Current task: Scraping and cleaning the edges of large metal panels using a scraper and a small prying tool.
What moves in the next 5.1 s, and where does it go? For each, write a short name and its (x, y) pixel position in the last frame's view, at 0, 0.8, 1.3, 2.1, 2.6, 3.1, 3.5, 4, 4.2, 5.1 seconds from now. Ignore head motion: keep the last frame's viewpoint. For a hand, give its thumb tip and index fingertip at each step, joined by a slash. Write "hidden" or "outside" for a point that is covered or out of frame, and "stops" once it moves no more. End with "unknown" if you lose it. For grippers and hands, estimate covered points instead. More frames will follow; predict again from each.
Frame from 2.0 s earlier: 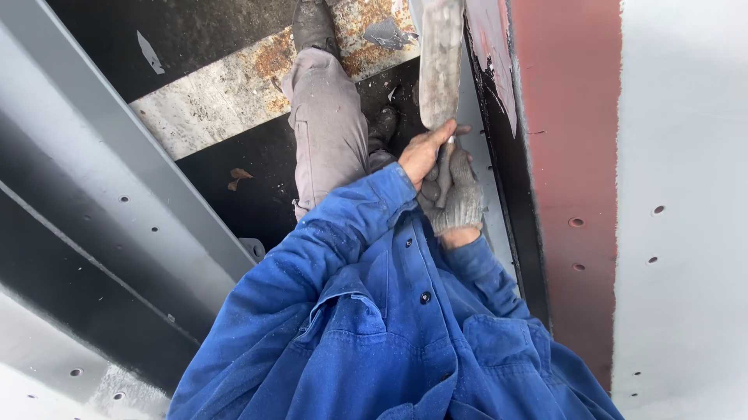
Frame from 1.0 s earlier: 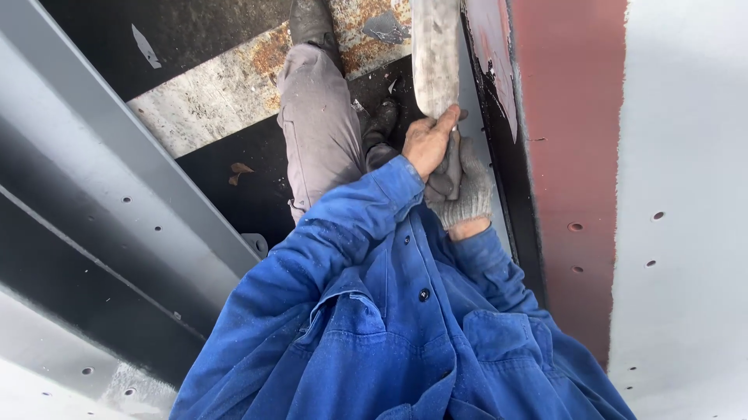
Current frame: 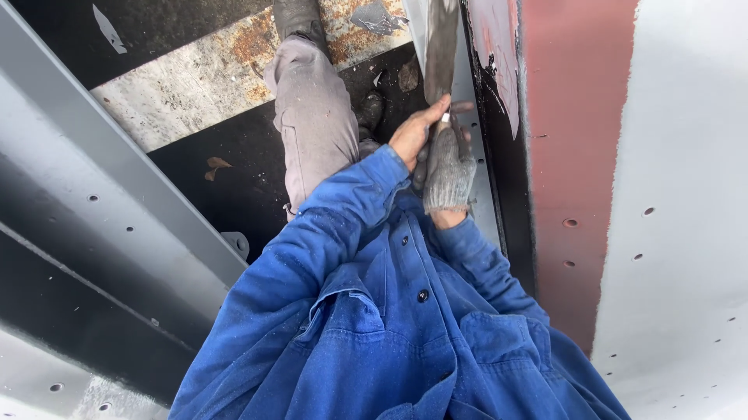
metal cleaver-style scraper: (439, 61) (431, 46) (432, 31) (435, 38) (429, 26) (437, 35) (434, 26) (442, 38) (438, 29) (435, 11)
left hand: (446, 102)/(469, 111) (461, 86)/(457, 111) (447, 75)/(462, 85) (467, 81)/(469, 102) (472, 66)/(467, 93) (468, 82)/(460, 108) (469, 64)/(465, 93) (459, 85)/(470, 91) (445, 72)/(470, 82) (430, 45)/(469, 64)
right hand: (453, 135)/(429, 152) (462, 125)/(437, 140) (462, 111)/(443, 119) (461, 118)/(438, 134) (461, 108)/(441, 126) (473, 116)/(445, 129) (468, 106)/(443, 122) (455, 119)/(427, 141) (451, 112)/(422, 134) (432, 96)/(442, 88)

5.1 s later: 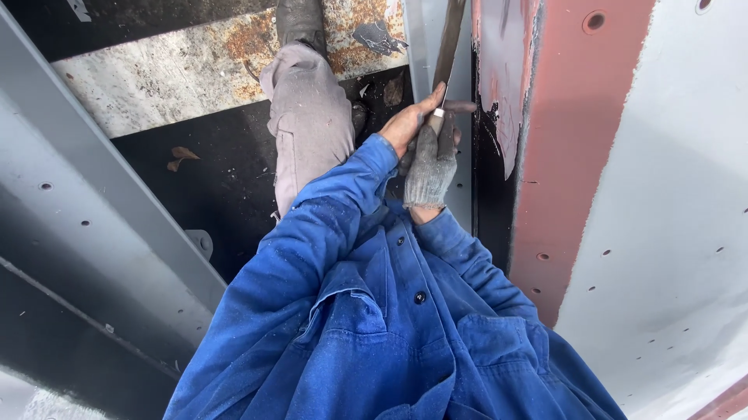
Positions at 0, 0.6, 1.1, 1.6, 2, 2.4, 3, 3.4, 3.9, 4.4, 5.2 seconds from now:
metal cleaver-style scraper: (446, 52) (443, 50) (447, 73) (443, 49) (444, 41) (445, 58) (446, 34) (471, 27) (482, 42) (456, 17) (511, 16)
left hand: (439, 84)/(471, 105) (434, 88)/(464, 113) (439, 112)/(465, 138) (467, 96)/(458, 127) (460, 79)/(459, 111) (455, 92)/(444, 128) (469, 74)/(458, 110) (464, 75)/(489, 99) (458, 104)/(478, 85) (454, 64)/(478, 63) (502, 57)/(543, 94)
right hand: (434, 129)/(442, 121) (413, 133)/(433, 130) (427, 160)/(421, 158) (453, 145)/(435, 156) (461, 128)/(442, 135) (462, 143)/(443, 142) (467, 127)/(442, 139) (455, 138)/(461, 123) (435, 155)/(447, 143) (432, 124)/(446, 105) (484, 122)/(526, 97)

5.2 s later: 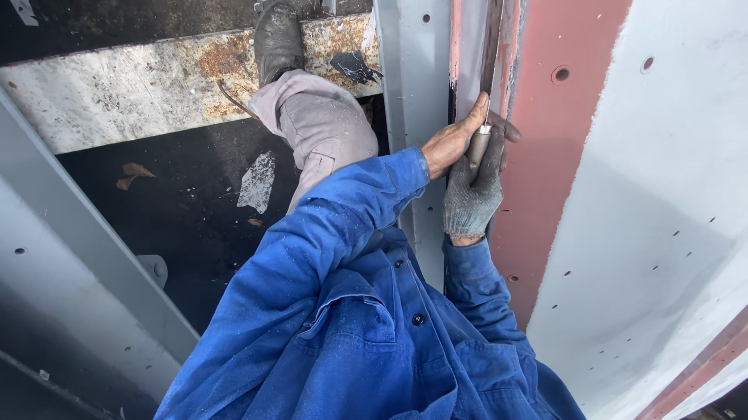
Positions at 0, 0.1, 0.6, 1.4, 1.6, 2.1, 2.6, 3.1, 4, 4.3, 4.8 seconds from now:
metal cleaver-style scraper: (490, 56) (491, 58) (473, 47) (470, 36) (469, 49) (447, 64) (438, 81) (433, 58) (433, 63) (435, 60) (433, 33)
left hand: (481, 91)/(515, 126) (477, 91)/(511, 129) (468, 85)/(492, 126) (482, 97)/(467, 109) (479, 101)/(464, 115) (452, 110)/(441, 140) (453, 117)/(479, 128) (466, 105)/(480, 116) (461, 99)/(484, 140) (454, 96)/(480, 136) (454, 78)/(471, 86)
right hand: (465, 149)/(503, 128) (461, 150)/(497, 130) (459, 144)/(478, 129) (452, 135)/(465, 125) (453, 142)/(478, 123) (435, 153)/(437, 146) (456, 160)/(434, 184) (459, 148)/(438, 166) (456, 150)/(438, 163) (447, 150)/(435, 163) (449, 127)/(435, 135)

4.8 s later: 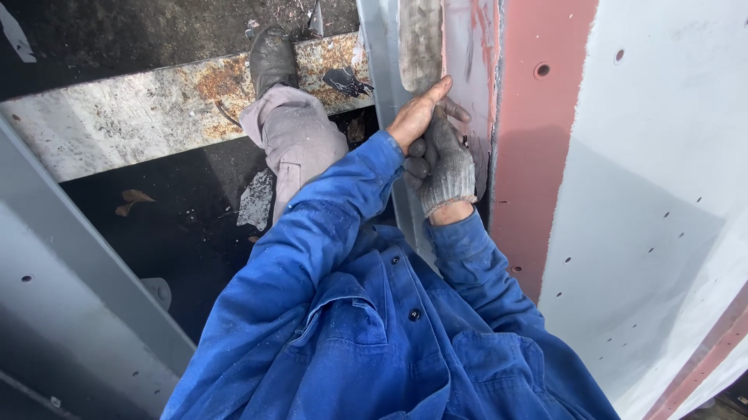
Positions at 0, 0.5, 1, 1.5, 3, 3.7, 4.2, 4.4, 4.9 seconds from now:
metal cleaver-style scraper: (421, 44) (418, 7) (422, 6) (438, 77) (429, 83) (430, 87) (429, 88) (427, 98) (425, 64)
left hand: (443, 84)/(458, 92) (445, 47)/(463, 67) (458, 55)/(466, 88) (461, 108)/(472, 144) (456, 114)/(475, 147) (441, 118)/(468, 161) (433, 124)/(434, 172) (431, 128)/(427, 177) (431, 94)/(426, 144)
right hand: (442, 128)/(430, 136) (449, 91)/(429, 98) (468, 95)/(443, 95) (440, 172)/(446, 158) (461, 160)/(440, 172) (439, 166)/(428, 169) (409, 175)/(434, 160) (403, 181)/(427, 163) (399, 139)/(409, 132)

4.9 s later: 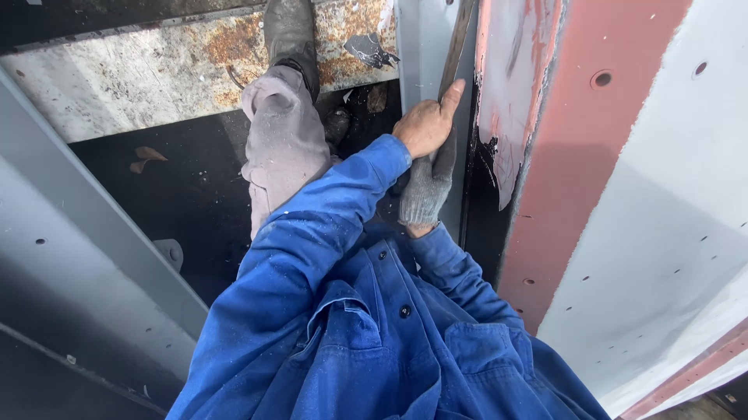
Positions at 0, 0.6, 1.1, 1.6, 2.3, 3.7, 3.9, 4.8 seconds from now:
metal cleaver-style scraper: (455, 52) (443, 80) (447, 54) (453, 47) outside outside outside outside
left hand: (457, 89)/(446, 140) (446, 114)/(428, 162) (430, 109)/(411, 147) (421, 126)/(413, 144) (429, 83)/(420, 103) (428, 10)/(418, 48) outside/(414, 43) outside
right hand: (415, 141)/(427, 131) (458, 150)/(454, 136) (438, 54)/(425, 55) (446, 44)/(440, 44) outside outside outside outside

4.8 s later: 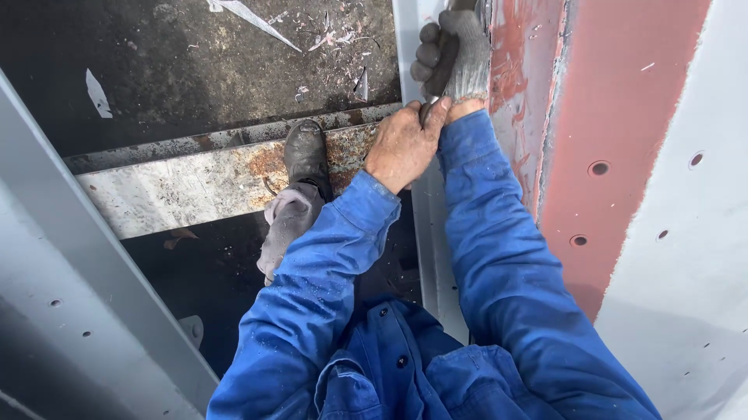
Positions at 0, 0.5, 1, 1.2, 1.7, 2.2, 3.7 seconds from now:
metal cleaver-style scraper: (452, 37) (451, 39) (447, 27) (452, 10) (457, 140) (453, 108) (444, 137)
left hand: (444, 101)/(428, 129) (441, 110)/(430, 144) (439, 98)/(427, 133) (447, 79)/(438, 119) (462, 209)/(449, 221) (463, 190)/(442, 190) (450, 198)/(446, 210)
right hand: (458, 15)/(443, 17) (449, 31)/(443, 32) (448, 13)/(444, 17) outside (466, 128)/(436, 124) (462, 123)/(438, 110) (455, 81)/(472, 77)

